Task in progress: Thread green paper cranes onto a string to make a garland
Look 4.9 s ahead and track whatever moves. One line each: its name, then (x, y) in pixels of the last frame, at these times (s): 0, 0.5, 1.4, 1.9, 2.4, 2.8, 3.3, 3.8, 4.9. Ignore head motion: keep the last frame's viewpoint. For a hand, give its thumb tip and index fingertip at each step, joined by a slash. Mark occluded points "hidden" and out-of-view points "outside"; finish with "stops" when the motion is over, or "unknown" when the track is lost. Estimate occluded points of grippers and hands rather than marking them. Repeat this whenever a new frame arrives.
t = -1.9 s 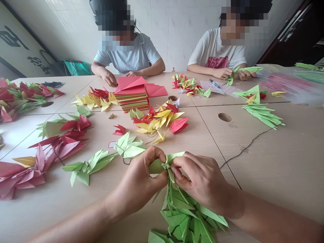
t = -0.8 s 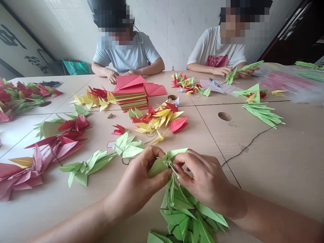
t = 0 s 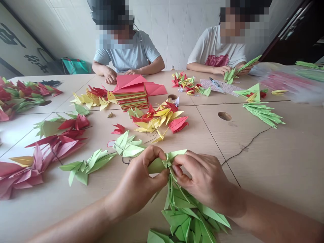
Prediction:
string of green paper cranes: (181, 200) (181, 201) (183, 192) (183, 191) (187, 190) (186, 189) (176, 184) (178, 182) (179, 181)
left hand: (164, 170)/(164, 163) (171, 163)/(160, 167) (161, 152)/(158, 146) (161, 150)/(158, 140) (172, 172)/(164, 152) (160, 158)/(163, 160) (152, 144)/(150, 150) (151, 142)/(150, 148) (152, 146)/(144, 154)
right hand: (181, 163)/(177, 171) (176, 165)/(175, 171) (178, 161)/(177, 162) (175, 160)/(174, 167) (175, 155)/(175, 161) (174, 156)/(174, 163) (166, 180)/(162, 160) (170, 168)/(168, 169) (180, 157)/(178, 162)

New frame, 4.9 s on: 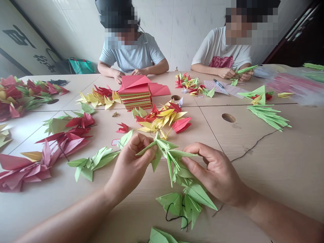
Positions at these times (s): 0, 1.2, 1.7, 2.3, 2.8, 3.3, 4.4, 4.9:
string of green paper cranes: (182, 180) (180, 183) (185, 186) (188, 188) (188, 188) (188, 189) (187, 189) (190, 193)
left hand: (156, 145)/(149, 152) (166, 157)/(160, 160) (167, 156)/(169, 153) (159, 156)/(165, 155) (175, 168)/(171, 155) (176, 167)/(171, 158) (175, 163)/(173, 158) (177, 170)/(176, 162)
right hand: (184, 157)/(182, 161) (176, 161)/(177, 165) (178, 157)/(178, 160) (179, 154)/(183, 157) (179, 154)/(183, 156) (173, 168)/(180, 158) stops

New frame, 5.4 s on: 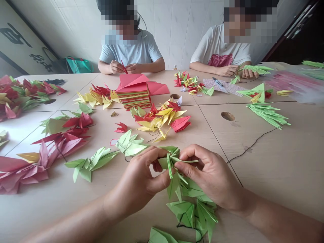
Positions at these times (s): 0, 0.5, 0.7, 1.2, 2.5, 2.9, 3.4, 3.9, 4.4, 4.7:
string of green paper cranes: (188, 192) (189, 191) (189, 190) (190, 190) (188, 196) (190, 196) (189, 196) (190, 202) (192, 206) (192, 205)
left hand: (173, 169)/(172, 165) (171, 167)/(171, 164) (174, 166)/(174, 162) (175, 167)/(173, 150) (168, 171)/(172, 156) (172, 171)/(173, 159) (169, 170)/(167, 165) (167, 175)/(172, 167) (167, 180)/(171, 173) (168, 178)/(170, 170)
right hand: (175, 162)/(180, 166) (176, 159)/(181, 163) (177, 158)/(183, 162) (176, 160)/(186, 170) (178, 164)/(188, 177) (178, 162)/(192, 177) (180, 166)/(179, 156) (181, 170)/(173, 163) (182, 174)/(179, 170) (183, 174)/(179, 169)

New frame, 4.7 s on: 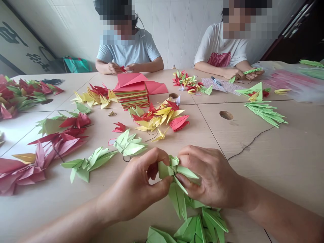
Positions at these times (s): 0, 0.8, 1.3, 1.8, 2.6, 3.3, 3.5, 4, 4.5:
string of green paper cranes: (189, 205) (188, 203) (189, 199) (189, 198) (187, 193) (190, 192) (188, 191) (185, 190) (185, 189)
left hand: (165, 177)/(167, 170) (174, 167)/(164, 170) (173, 165)/(161, 169) (172, 164)/(160, 168) (163, 148)/(158, 152) (166, 158)/(171, 154) (166, 155)/(169, 153) (162, 151)/(163, 151) (160, 148)/(159, 149)
right hand: (181, 173)/(177, 168) (178, 174)/(175, 165) (178, 163)/(188, 169) (180, 158)/(191, 171) (172, 165)/(182, 174) (175, 151)/(184, 165) (173, 155)/(173, 162) (174, 161)/(174, 157) (177, 166)/(175, 169)

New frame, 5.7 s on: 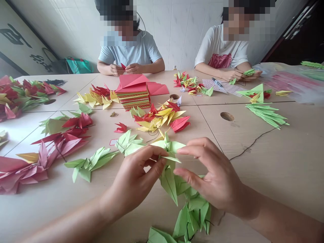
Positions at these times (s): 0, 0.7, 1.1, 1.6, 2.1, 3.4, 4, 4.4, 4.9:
left hand: (166, 159)/(169, 159) (164, 159)/(166, 159) (176, 169)/(171, 156) (176, 172)/(172, 172) (171, 169)/(172, 164) (175, 165)/(165, 167) (178, 167)/(161, 168) (170, 160)/(158, 167) (169, 163)/(160, 166)
right hand: (178, 167)/(178, 153) (178, 156)/(180, 163) (177, 158)/(179, 165) (177, 160)/(179, 167) (177, 160)/(179, 168) (177, 160)/(180, 168) (176, 166)/(180, 175) (177, 165)/(181, 176) (176, 165)/(178, 173)

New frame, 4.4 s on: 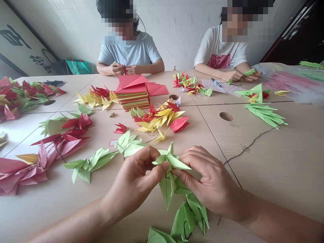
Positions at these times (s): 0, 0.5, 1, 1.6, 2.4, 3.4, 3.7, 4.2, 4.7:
string of green paper cranes: (183, 192) (183, 191) (183, 191) (183, 193) (182, 186) (183, 188) (183, 188) (180, 187) (181, 176)
left hand: (169, 160)/(157, 167) (169, 163)/(159, 167) (166, 173)/(162, 169) (169, 172)/(163, 168) (166, 156)/(157, 154) (166, 155)/(162, 158) (167, 161)/(165, 157) (161, 157)/(156, 152) (157, 159)/(162, 153)
right hand: (176, 166)/(180, 176) (175, 165)/(178, 173) (176, 166)/(179, 175) (177, 168)/(180, 176) (186, 159)/(185, 156) (183, 156)/(184, 162) (183, 155)/(188, 162) (174, 171)/(175, 155) (182, 175)/(174, 172)

